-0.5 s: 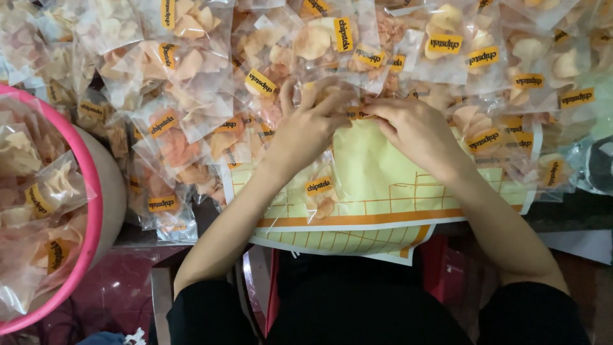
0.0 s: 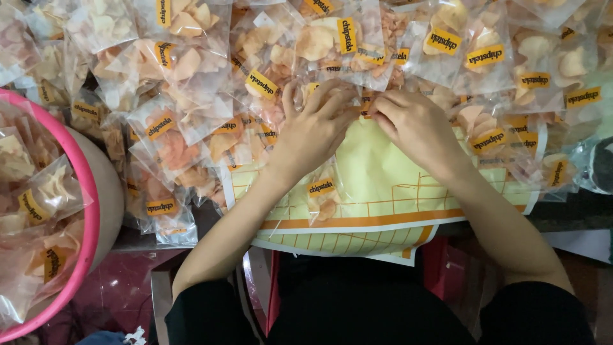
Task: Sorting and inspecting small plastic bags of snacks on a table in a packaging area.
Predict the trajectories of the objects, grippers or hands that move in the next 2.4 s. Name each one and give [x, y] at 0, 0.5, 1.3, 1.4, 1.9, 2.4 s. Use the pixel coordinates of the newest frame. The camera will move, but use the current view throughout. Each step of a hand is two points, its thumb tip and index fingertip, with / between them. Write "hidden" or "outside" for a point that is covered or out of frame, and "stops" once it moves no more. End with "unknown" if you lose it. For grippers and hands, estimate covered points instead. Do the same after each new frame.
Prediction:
left hand: [345, 120]/[353, 116] [353, 123]/[358, 115] [355, 118]/[349, 112] [356, 116]/[349, 114] [355, 114]/[346, 117] [357, 110]/[346, 114]
right hand: [376, 116]/[377, 111] [370, 121]/[374, 116] [377, 107]/[379, 108] [381, 109]/[380, 108] [387, 108]/[373, 101] [374, 131]/[375, 117]

